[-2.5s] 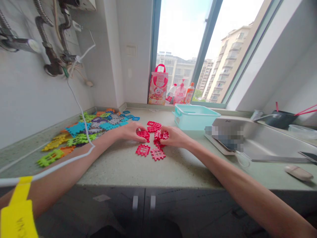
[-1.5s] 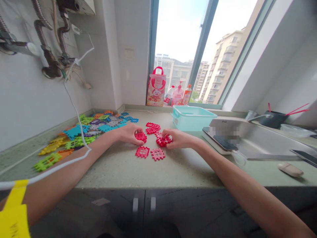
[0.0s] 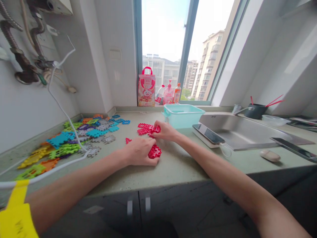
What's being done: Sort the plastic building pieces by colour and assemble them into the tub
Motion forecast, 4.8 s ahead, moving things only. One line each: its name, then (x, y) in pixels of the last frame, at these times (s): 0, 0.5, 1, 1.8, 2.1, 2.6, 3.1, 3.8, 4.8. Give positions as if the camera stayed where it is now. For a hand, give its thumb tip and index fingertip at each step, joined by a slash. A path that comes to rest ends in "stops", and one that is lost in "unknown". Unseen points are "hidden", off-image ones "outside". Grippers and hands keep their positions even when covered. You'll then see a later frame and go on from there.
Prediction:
bunch of red building pieces: (156, 130) (160, 125) (159, 128) (179, 107) (176, 110) (175, 112) hidden hidden hidden
bunch of red building pieces: (153, 150) (133, 124) (144, 128) (145, 130) (144, 130) (144, 130) (144, 130) (150, 136) (176, 110)
left hand: (157, 159)/(152, 151) (140, 127)/(134, 124) (149, 134)/(143, 131) (147, 136)/(142, 132) (147, 136)/(142, 132) (147, 136)/(142, 132) (146, 137)/(141, 134) (153, 143)/(154, 139) (149, 132)/(152, 128)
right hand: (154, 134)/(155, 129) (158, 131)/(160, 126) (157, 134)/(159, 127) (176, 109)/(180, 105) (176, 111)/(179, 110) (176, 112)/(178, 115) (171, 111)/(174, 115) (149, 137)/(145, 135) (175, 110)/(179, 113)

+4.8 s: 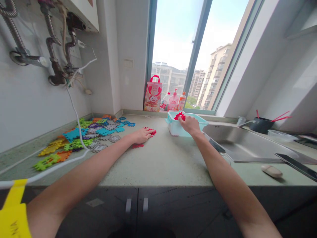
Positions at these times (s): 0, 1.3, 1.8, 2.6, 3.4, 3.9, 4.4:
small stack of red square pieces: (152, 132) (157, 136) (158, 136) (151, 140) (179, 117) hidden hidden
left hand: (152, 135)/(156, 132) (148, 137)/(151, 136) (139, 130)/(141, 128) (139, 131)/(142, 129) (140, 131)/(142, 130) (140, 129)/(137, 132) (142, 127)/(137, 131)
right hand: (179, 117)/(182, 120) (158, 139)/(159, 135) (156, 140)/(155, 136) (152, 146)/(149, 140) (177, 116)/(180, 117) (159, 129)/(157, 127) (142, 141)/(140, 141)

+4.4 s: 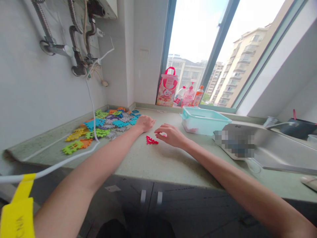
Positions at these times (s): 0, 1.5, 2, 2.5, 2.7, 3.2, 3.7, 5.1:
red triangular building piece: (151, 141) (151, 141) (151, 141) (151, 141) (152, 143) (152, 142) (163, 127) (175, 149)
red triangular building piece: hidden (162, 137) (162, 136) (156, 142) (155, 142) (155, 141) (165, 128) (177, 148)
left hand: (156, 120)/(150, 124) (146, 142)/(147, 136) (144, 143)/(147, 135) (146, 144)/(147, 139) (146, 143)/(147, 140) (147, 143)/(148, 138) (146, 141)/(147, 132) (147, 140)/(146, 136)
right hand: (157, 135)/(155, 135) (168, 135)/(168, 138) (163, 138)/(165, 135) (153, 146)/(154, 139) (156, 148)/(156, 140) (160, 143)/(160, 143) (172, 129)/(171, 129) (177, 151)/(179, 146)

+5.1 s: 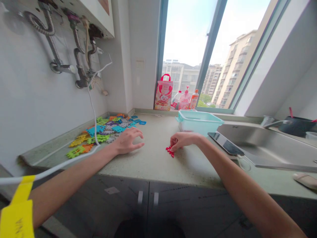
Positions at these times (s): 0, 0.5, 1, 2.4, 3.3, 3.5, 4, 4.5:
red triangular building piece: (170, 151) (169, 142) (192, 112) hidden hidden hidden hidden hidden
red triangular building piece: (171, 150) (170, 141) (193, 112) hidden hidden hidden hidden hidden
bunch of light blue building pieces: (96, 130) hidden hidden (151, 143) (151, 144) (151, 143) (160, 135) (160, 133)
left hand: (143, 144)/(142, 140) (122, 126)/(119, 126) unknown
right hand: (171, 152)/(174, 148) (168, 150)/(166, 145) (195, 111)/(193, 109) (156, 142)/(152, 138) (153, 142)/(153, 145) (155, 140)/(154, 141) (163, 133)/(161, 133) (165, 131)/(163, 129)

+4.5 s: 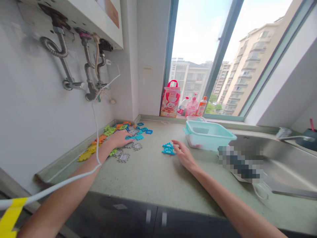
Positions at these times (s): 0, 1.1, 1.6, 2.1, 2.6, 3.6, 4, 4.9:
light blue square building piece: hidden (133, 137) (132, 135) (164, 145) (161, 150) (164, 151) (165, 150) (171, 140)
left hand: (134, 140)/(133, 137) (137, 139)/(128, 136) (134, 139)/(131, 132) (165, 149)/(162, 148) (158, 145)/(162, 143) (161, 153)/(161, 149) (162, 153)/(158, 151) (169, 143)/(168, 142)
right hand: (175, 144)/(172, 141) (173, 147)/(170, 140) (173, 149)/(170, 143) (166, 151)/(165, 141) (164, 153)/(164, 154) (166, 156)/(165, 154) (167, 154)/(165, 153) (175, 142)/(174, 139)

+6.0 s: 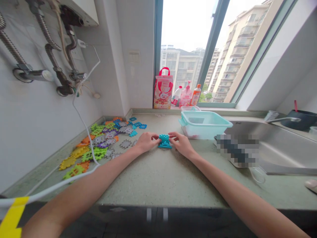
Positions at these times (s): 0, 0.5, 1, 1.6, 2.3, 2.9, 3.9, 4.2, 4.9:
light blue building piece: hidden hidden hidden hidden hidden hidden (104, 117) (126, 112) (161, 154)
left hand: (160, 140)/(160, 139) (161, 138)/(160, 139) (160, 140)/(159, 139) (161, 138)/(159, 140) (127, 119)/(126, 121) (103, 125)/(105, 123) (106, 119)/(107, 114) (126, 110)/(124, 106) (158, 159)/(159, 150)
right hand: (169, 139)/(167, 135) (170, 137)/(167, 135) (170, 136)/(168, 135) (168, 138)/(167, 135) (168, 138)/(167, 136) (170, 136)/(167, 134) (170, 136)/(167, 133) (172, 134)/(170, 130) (164, 156)/(160, 151)

